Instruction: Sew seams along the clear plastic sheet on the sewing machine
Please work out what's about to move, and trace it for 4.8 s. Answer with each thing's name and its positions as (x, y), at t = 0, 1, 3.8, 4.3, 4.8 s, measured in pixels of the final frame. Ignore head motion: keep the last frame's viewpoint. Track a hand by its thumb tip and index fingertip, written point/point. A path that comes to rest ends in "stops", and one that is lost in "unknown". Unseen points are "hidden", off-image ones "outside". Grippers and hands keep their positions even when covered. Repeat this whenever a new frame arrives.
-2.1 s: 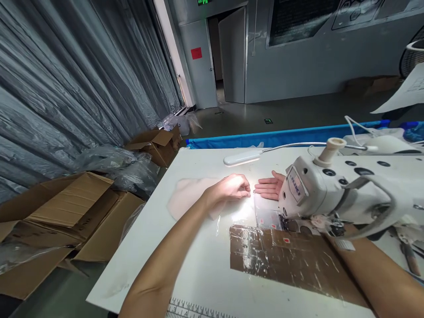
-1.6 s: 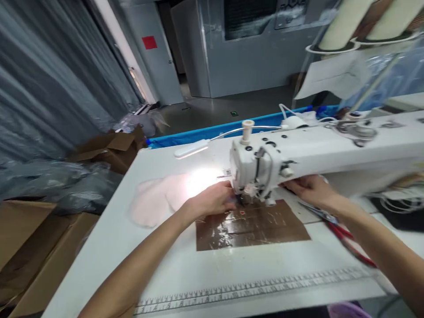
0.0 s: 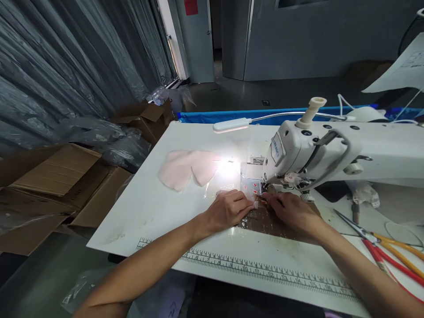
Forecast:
clear, thin translucent sheet: (250, 203) (251, 213) (249, 185) (253, 196) (253, 193)
left hand: (254, 207)/(251, 207) (276, 255)/(277, 245) (247, 172)/(247, 176) (256, 186)/(253, 186) (259, 189)/(262, 190)
right hand: (265, 197)/(269, 210) (276, 209)/(289, 229) unknown

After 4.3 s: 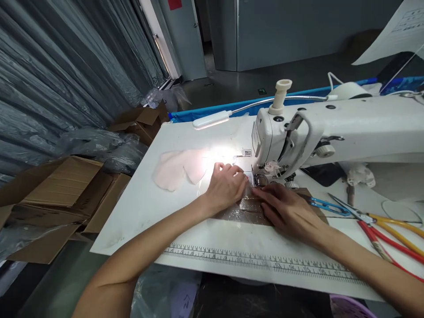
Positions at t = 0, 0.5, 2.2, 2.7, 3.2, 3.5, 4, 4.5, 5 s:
left hand: (246, 179)/(244, 179) (250, 182)/(254, 182) (243, 182)/(250, 182) (245, 185)/(253, 185) stops
right hand: (268, 206)/(256, 193) (261, 199)/(256, 188) (281, 195)/(279, 184) (262, 184)/(262, 185) (262, 184)/(266, 189) (261, 184)/(266, 189) (263, 185)/(265, 179) (266, 185)/(265, 186) (266, 185)/(264, 189)

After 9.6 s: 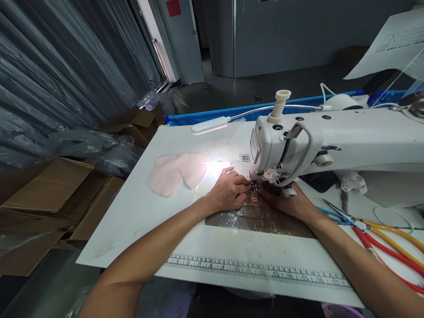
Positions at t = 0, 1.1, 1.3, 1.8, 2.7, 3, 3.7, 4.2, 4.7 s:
clear, thin translucent sheet: (246, 188) (245, 179) (243, 182) (238, 207) (245, 204) (246, 205) (247, 208) (242, 211) (238, 205)
left hand: (242, 192)/(252, 193) (239, 176)/(238, 176) (243, 175)/(244, 175) (235, 218)/(233, 217) (245, 206)/(246, 207) (245, 205)/(244, 205) (249, 207)/(251, 208) (252, 219)/(253, 215) (237, 217)/(235, 219)
right hand: (260, 191)/(263, 187) (265, 190)/(262, 187) (271, 188)/(271, 189) (269, 225)/(254, 214) (257, 211)/(251, 199) (256, 206)/(254, 204) (258, 208)/(259, 212) (284, 209)/(287, 214) (256, 244)/(257, 250)

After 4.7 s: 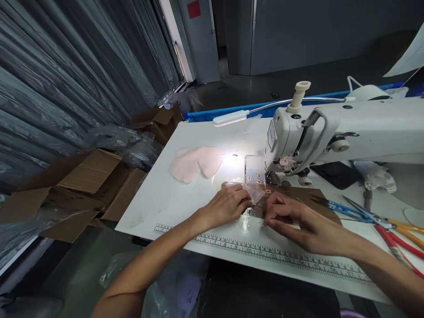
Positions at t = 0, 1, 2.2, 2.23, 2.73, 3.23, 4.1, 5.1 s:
clear, thin translucent sheet: (252, 193) (263, 200) (253, 196) (253, 196) (255, 195) (254, 191) (250, 192) (257, 192)
left hand: (250, 204)/(248, 206) (273, 245)/(264, 219) (255, 183)/(249, 178) (255, 182)/(249, 174) (266, 206)/(271, 194) (251, 191)/(250, 189) unknown
right hand: (268, 225)/(269, 232) (278, 191)/(276, 200) (272, 197)/(275, 206) (275, 197)/(276, 205) (281, 267)/(274, 280) (326, 246)/(322, 243) (275, 202)/(260, 196) (279, 193)/(264, 187)

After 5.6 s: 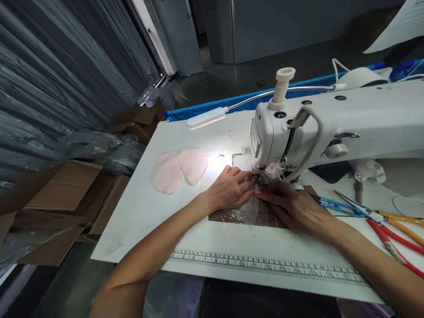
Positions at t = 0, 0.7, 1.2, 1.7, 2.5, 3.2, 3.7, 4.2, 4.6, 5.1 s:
left hand: (254, 192)/(254, 184) (256, 197)/(255, 184) (255, 196)/(256, 185) (255, 197)/(257, 185) (254, 195)/(256, 185) (254, 196)/(255, 188) (255, 205)/(255, 194) (257, 204)/(256, 192) (258, 202)/(258, 193) (257, 198)/(254, 185)

